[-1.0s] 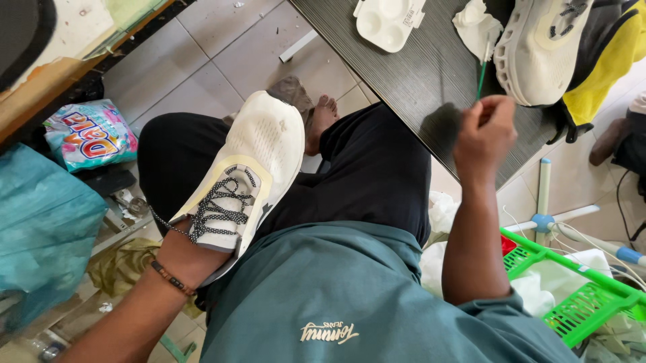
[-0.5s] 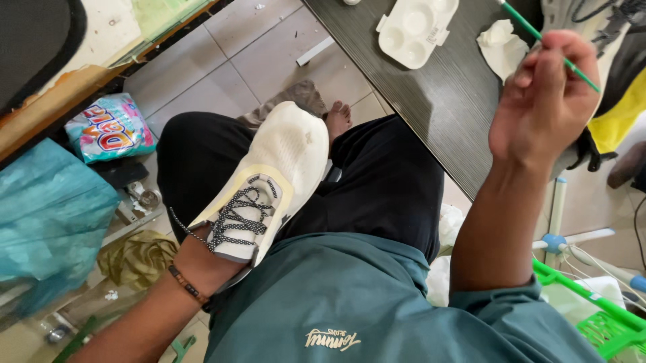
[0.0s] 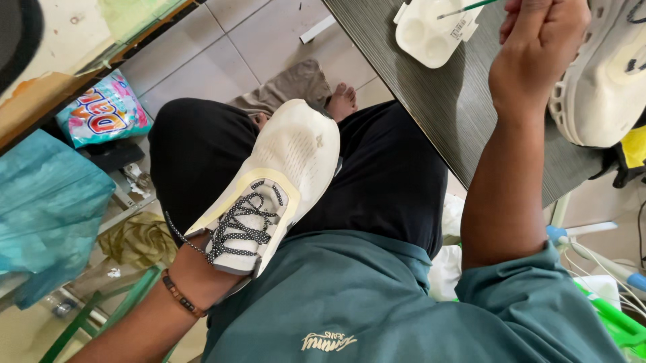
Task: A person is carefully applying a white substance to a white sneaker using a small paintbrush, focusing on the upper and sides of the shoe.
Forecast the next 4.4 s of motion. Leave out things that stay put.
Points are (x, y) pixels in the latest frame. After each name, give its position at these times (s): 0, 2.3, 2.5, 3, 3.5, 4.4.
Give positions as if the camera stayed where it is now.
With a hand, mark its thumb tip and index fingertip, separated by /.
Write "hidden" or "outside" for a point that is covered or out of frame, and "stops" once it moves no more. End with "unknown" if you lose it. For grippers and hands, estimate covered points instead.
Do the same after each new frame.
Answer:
white sneaker with speckled laces: (271, 185) (292, 184) (295, 187) (299, 186) (294, 193) (288, 198)
thin green paintbrush: (487, 3) (428, 196) (418, 210) (404, 211) (398, 213) (389, 217)
left hand: (273, 158)/(271, 132) (237, 231)/(258, 222) (249, 227)/(273, 210) (246, 231)/(270, 213) (244, 230)/(270, 213) (250, 232)/(259, 226)
right hand: outside/(511, 20) (422, 201)/(422, 190) (406, 216)/(409, 201) (384, 213)/(390, 204) (380, 215)/(387, 205) (370, 219)/(376, 208)

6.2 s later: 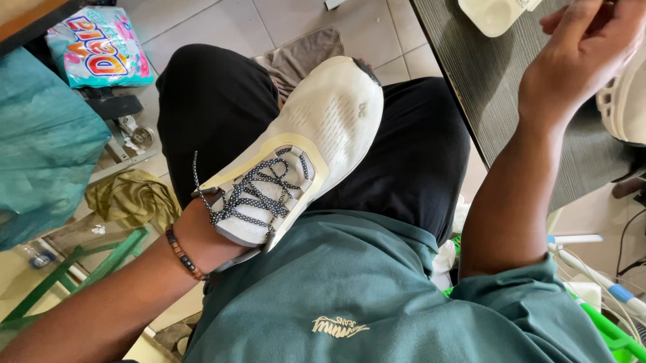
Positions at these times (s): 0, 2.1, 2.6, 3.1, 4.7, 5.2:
white sneaker with speckled laces: (297, 156) (317, 152) (315, 153) (313, 152) (289, 145) (291, 143)
left hand: (264, 170)/(270, 169) (289, 215)/(293, 187) (265, 193)/(273, 191) (268, 201)/(287, 188) (264, 149)/(265, 147) (280, 194)/(286, 155)
right hand: (599, 3)/(583, 12) (457, 152)/(451, 147) (457, 154)/(452, 148) (451, 157)/(444, 149) outside/(602, 2) outside/(591, 8)

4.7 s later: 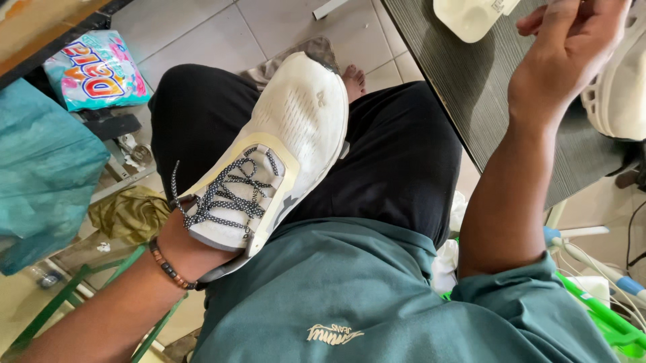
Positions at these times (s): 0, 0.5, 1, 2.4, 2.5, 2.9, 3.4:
white sneaker with speckled laces: (275, 158) (278, 156) (288, 147) (297, 155) stops
thin green paintbrush: hidden hidden (535, 48) (450, 129) (445, 133) (456, 134) (453, 147)
left hand: (250, 164)/(250, 162) (269, 206)/(273, 168) (283, 204)/(275, 166) (286, 213)/(282, 171) (288, 215)/(285, 173) stops
right hand: outside/(569, 4) outside/(560, 10) (554, 54)/(543, 55) (418, 128)/(425, 128) (419, 129)/(426, 131) (425, 131)/(431, 131) (429, 139)/(435, 135)

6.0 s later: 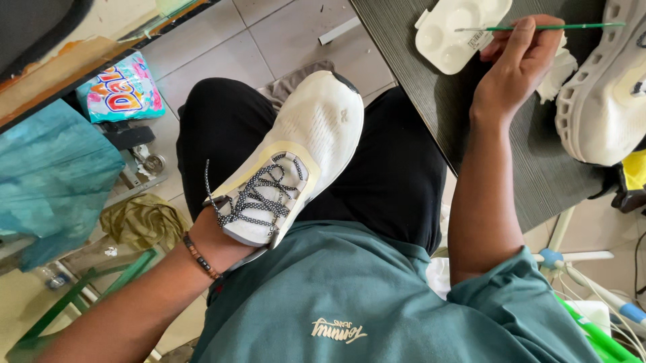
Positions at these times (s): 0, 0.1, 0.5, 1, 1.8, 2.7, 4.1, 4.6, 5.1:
white sneaker with speckled laces: (293, 161) (293, 161) (290, 161) (280, 176) (290, 166) (300, 159) (278, 174) stops
thin green paintbrush: (539, 27) (539, 27) (551, 31) (530, 75) (395, 183) (392, 194) (541, 48) (519, 44) (511, 78)
left hand: (274, 196)/(275, 170) (270, 187)/(261, 162) (263, 182)/(281, 178) (262, 172)/(273, 168) (243, 187)/(240, 186) (255, 175)/(252, 160) (261, 212)/(274, 187) (262, 205)/(264, 184) (256, 212)/(267, 188)
right hand: (535, 27)/(520, 37) (533, 27)/(516, 36) (550, 30)/(533, 33) (537, 76)/(529, 81) (363, 187)/(373, 181) (356, 197)/(366, 189) (546, 49)/(540, 50) (519, 40)/(515, 42) (516, 78)/(515, 78)

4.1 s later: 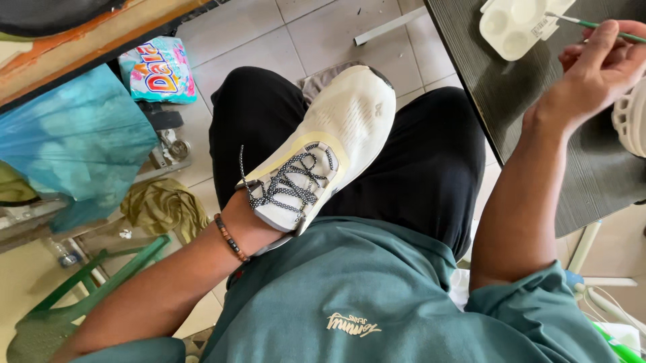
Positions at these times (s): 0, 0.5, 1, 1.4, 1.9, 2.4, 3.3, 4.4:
thin green paintbrush: (611, 32) (587, 29) (583, 56) (470, 135) (444, 150) (443, 154) (445, 148) (575, 34)
right hand: (617, 33)/(608, 35) (587, 24)/(582, 27) (590, 55)/(587, 57) (444, 138)/(449, 137) (410, 149)/(418, 147) (409, 152)/(417, 149) (409, 145)/(420, 143) (583, 37)/(578, 38)

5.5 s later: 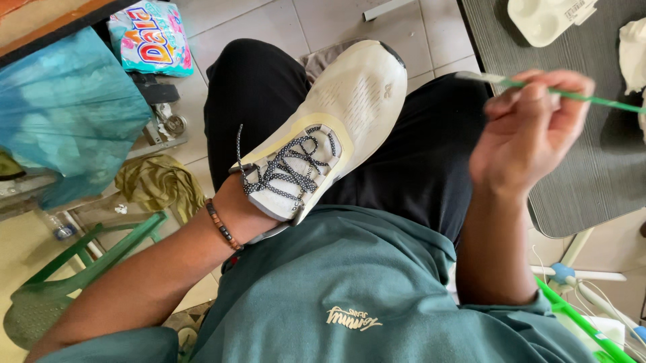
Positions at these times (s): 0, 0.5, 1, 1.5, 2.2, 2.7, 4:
thin green paintbrush: (560, 93) (460, 122) (455, 129) (453, 134) (463, 140) (438, 157) hidden
left hand: (303, 181)/(307, 147) (301, 176)/(310, 145) (254, 150)/(261, 128) (266, 154)/(272, 132) (292, 163)/(300, 132) (304, 186)/(312, 149) (302, 175)/(314, 159)
right hand: (536, 84)/(546, 90) (434, 128)/(440, 124) (421, 131)/(429, 129) (420, 131)/(429, 129) (421, 128)/(432, 127) (400, 141)/(412, 139) (618, 22)/(606, 29)

